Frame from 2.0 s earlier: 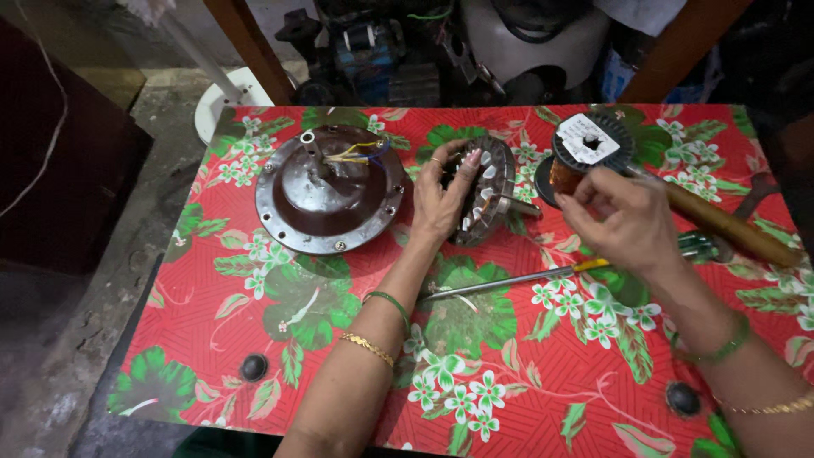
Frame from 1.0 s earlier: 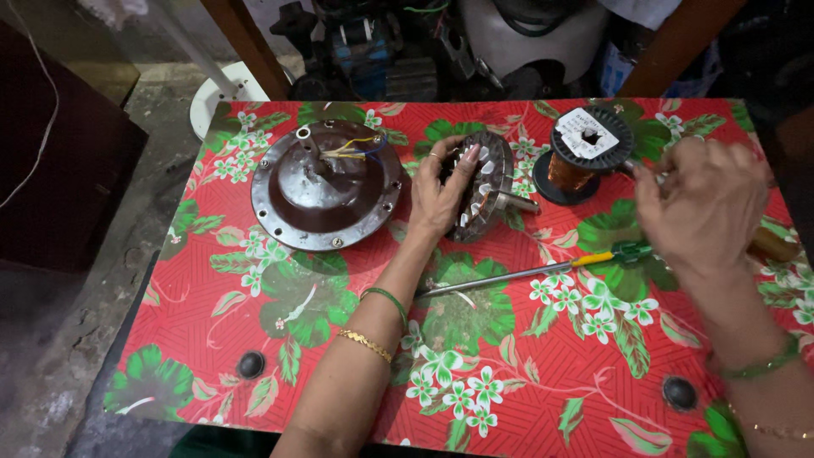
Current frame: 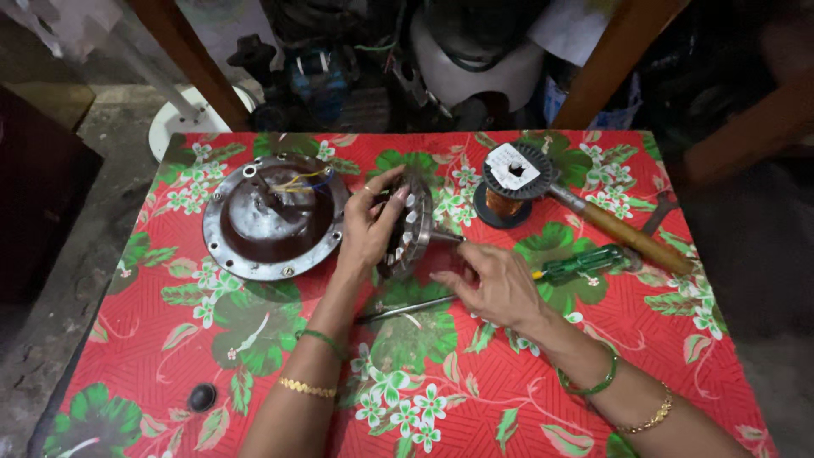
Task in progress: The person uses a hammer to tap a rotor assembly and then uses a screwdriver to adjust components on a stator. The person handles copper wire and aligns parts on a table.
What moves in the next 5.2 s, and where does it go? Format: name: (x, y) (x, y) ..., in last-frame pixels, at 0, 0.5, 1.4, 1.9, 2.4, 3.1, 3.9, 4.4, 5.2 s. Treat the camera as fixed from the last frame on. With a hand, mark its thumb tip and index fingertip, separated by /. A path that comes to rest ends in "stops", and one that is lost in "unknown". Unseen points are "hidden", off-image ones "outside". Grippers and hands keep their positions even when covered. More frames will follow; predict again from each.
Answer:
spool of copper wire: (513, 184) (513, 184) (501, 123) (494, 195) (372, 165) (484, 227) (474, 238) (499, 186) (527, 283)
slotted stator disc with shaft: (410, 225) (391, 276) stops
left hand: (403, 192)/(400, 168) (474, 187)/(454, 145) (506, 160)/(484, 75) (454, 229)/(432, 169) (308, 200)/(368, 164) (399, 222)/(457, 213) (476, 295)/(463, 192) (469, 261)/(450, 161) (467, 284)/(491, 191)
right hand: (440, 279)/(460, 264) (477, 239)/(489, 234) (509, 217)/(561, 188) (498, 245)/(514, 174) (589, 191)/(586, 206) (457, 304)/(455, 195) (540, 262)/(548, 260) (528, 267)/(534, 268) (520, 172)/(519, 188)

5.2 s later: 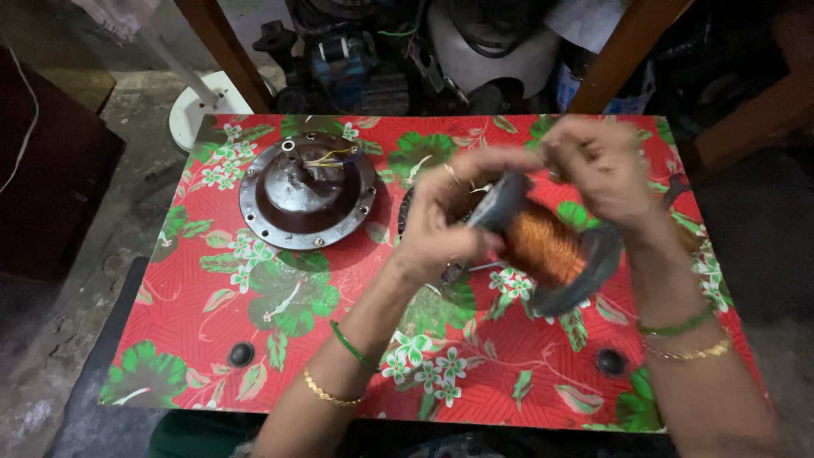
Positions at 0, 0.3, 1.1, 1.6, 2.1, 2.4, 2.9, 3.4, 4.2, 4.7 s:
spool of copper wire: (544, 244) (488, 199) (491, 126) (459, 119) (392, 116) (365, 114) (326, 93) (326, 94) (375, 99) (417, 93)
hammer with wooden handle: (680, 229) (680, 229) (680, 229) (680, 229) (680, 229) (615, 203) (585, 188) (624, 172) (619, 198) (619, 198)
left hand: (493, 235)/(517, 151) (479, 225)/(493, 145) (484, 141)/(454, 74) (480, 175)/(449, 118) (401, 167)/(322, 136) (378, 159)/(303, 134) (340, 130)/(271, 108) (338, 135)/(270, 106) (342, 157)/(293, 96) (381, 152)/(343, 92)
right hand: (541, 142)/(538, 157) (559, 197)/(541, 200) (517, 210)/(516, 209) (524, 197)/(525, 184) (548, 153)/(565, 139) (556, 177)/(585, 147) (576, 192)/(565, 183) (594, 162)/(597, 159) (549, 147)/(558, 131) (622, 98)/(610, 107)

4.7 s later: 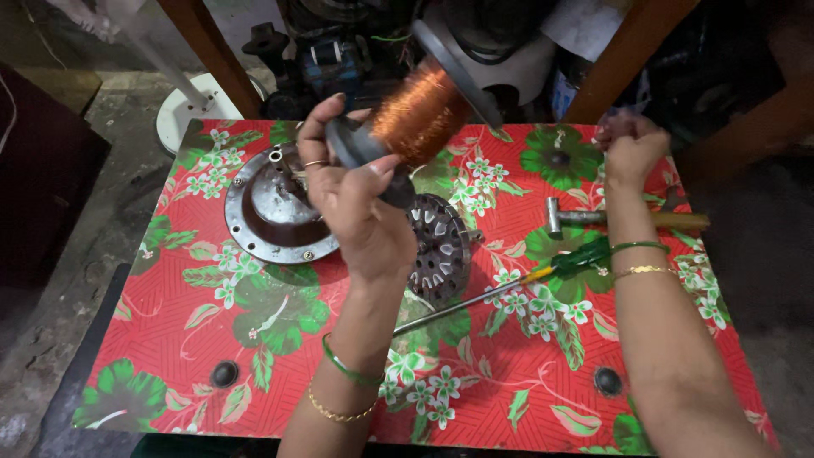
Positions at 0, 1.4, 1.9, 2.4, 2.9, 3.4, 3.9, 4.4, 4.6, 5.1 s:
spool of copper wire: (415, 112) (400, 169) (406, 171) (416, 176) (427, 174) (425, 170) (416, 163) (461, 188) (509, 213) (507, 221)
left hand: (377, 173)/(338, 109) (351, 169)/(381, 137) (359, 166)/(390, 137) (370, 170)/(401, 142) (383, 167)/(415, 145) (382, 163)/(411, 147) (369, 160)/(395, 124) (423, 190)/(414, 151) (459, 217)/(455, 171) (457, 220)/(454, 181)
right hand: (621, 113)/(609, 121) (626, 141)/(636, 122) (598, 114)/(596, 117) (585, 113)/(596, 116) (648, 107)/(653, 110) (741, 90)/(720, 85) (683, 200)/(673, 170) (585, 232)/(602, 186) (521, 274)/(536, 188) (509, 260)/(551, 183)

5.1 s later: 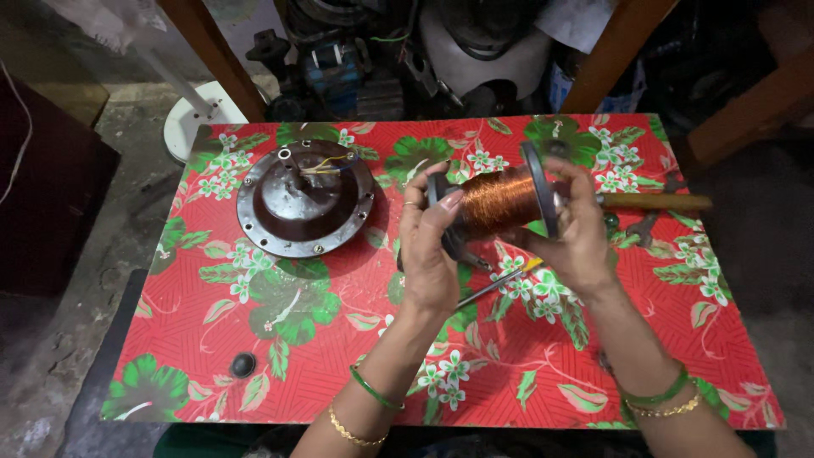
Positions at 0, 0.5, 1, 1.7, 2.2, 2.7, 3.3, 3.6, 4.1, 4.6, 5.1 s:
spool of copper wire: (496, 200) (521, 225) (501, 229) (501, 260) (481, 226) (357, 203) (318, 204) (279, 180) (396, 216) (507, 208) (527, 202)
hammer with wooden handle: (636, 201) (636, 201) (636, 201) (636, 201) (636, 201) (597, 211) (597, 202) (587, 196) (581, 170) (607, 171) (607, 171)
left hand: (447, 198)/(443, 163) (467, 208)/(472, 189) (520, 255)/(502, 176) (483, 280)/(508, 207) (479, 244)/(476, 168) (294, 212)/(333, 173) (253, 225)/(288, 183) (223, 214)/(242, 172) (317, 227)/(355, 182) (437, 201)/(474, 174) (463, 189)/(487, 173)
right hand: (501, 238)/(537, 163) (509, 249)/(503, 225) (574, 250)/(563, 243) (544, 221)/(537, 223) (529, 230)/(534, 222) (563, 180)/(555, 181) (573, 205)/(561, 184) (571, 216)/(550, 183) (525, 171)/(527, 152) (501, 242)/(510, 180) (557, 193)/(524, 169)

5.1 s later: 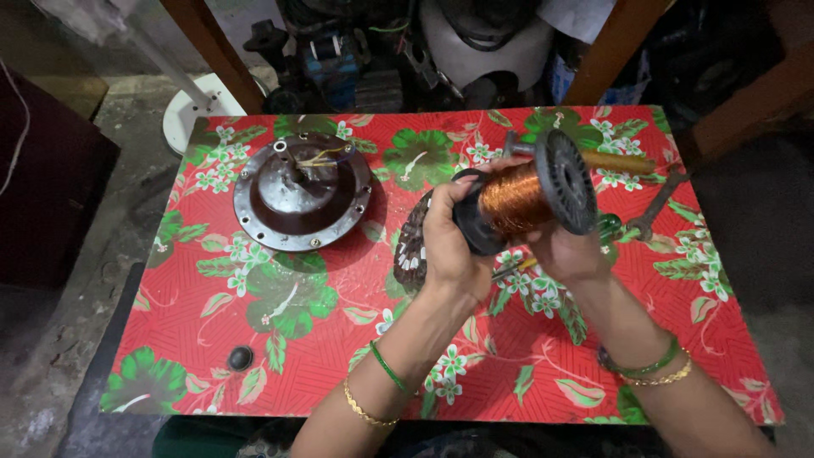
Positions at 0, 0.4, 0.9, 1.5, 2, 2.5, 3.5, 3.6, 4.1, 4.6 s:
spool of copper wire: (524, 196) (527, 184) (543, 171) (513, 142) (537, 214) (519, 140) (507, 152) (510, 160) (505, 203) (494, 200)
slotted stator disc with shaft: (415, 244) (415, 244) (415, 244) (415, 244) (415, 244) (415, 244) (415, 244) (415, 244) (415, 244) (442, 232)
left hand: (459, 183)/(484, 167) (467, 173)/(496, 170) (480, 138)/(524, 157) (448, 122)/(497, 133) (537, 207)/(515, 145) (511, 150)/(467, 101) (540, 161)/(520, 98) (532, 180)/(528, 124) (514, 235)/(551, 170) (457, 279)/(456, 166)
right hand: (555, 188)/(522, 163) (541, 201)/(517, 211) (538, 232)/(555, 152) (513, 249)/(504, 242) (564, 187)/(575, 175) (501, 240)/(503, 239) (511, 215)/(502, 192) (510, 222)/(500, 201) (538, 211)/(530, 191) (478, 223)/(507, 162)

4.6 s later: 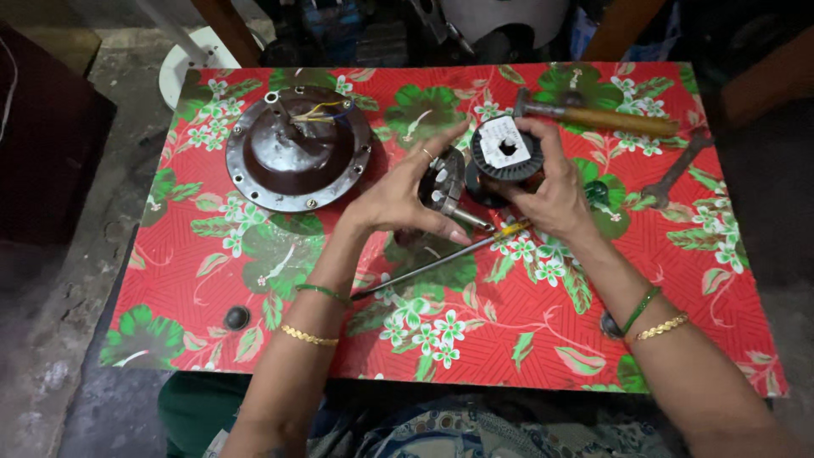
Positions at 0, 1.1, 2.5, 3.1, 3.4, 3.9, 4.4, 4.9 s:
spool of copper wire: (504, 159) (524, 150) stops
slotted stator disc with shaft: (440, 186) (389, 175) (378, 171) (378, 168) (378, 177) (404, 180) (423, 185) (425, 181)
long screwdriver with green handle: (492, 238) (480, 239) (596, 172) (744, 190) (601, 164) (569, 187) stops
left hand: (460, 244)/(464, 120) (403, 163)/(390, 110) (401, 161)/(389, 106) (398, 157)/(387, 107) (408, 169)/(397, 108) (462, 209)/(428, 121) (415, 157)/(421, 124) (411, 147)/(418, 132)
right hand: (485, 184)/(520, 117) (511, 232)/(499, 207) (635, 192)/(640, 179) (685, 217)/(698, 205) (626, 176)/(628, 158) (518, 168)/(526, 155) (454, 229)/(465, 168) (446, 231)/(458, 219)

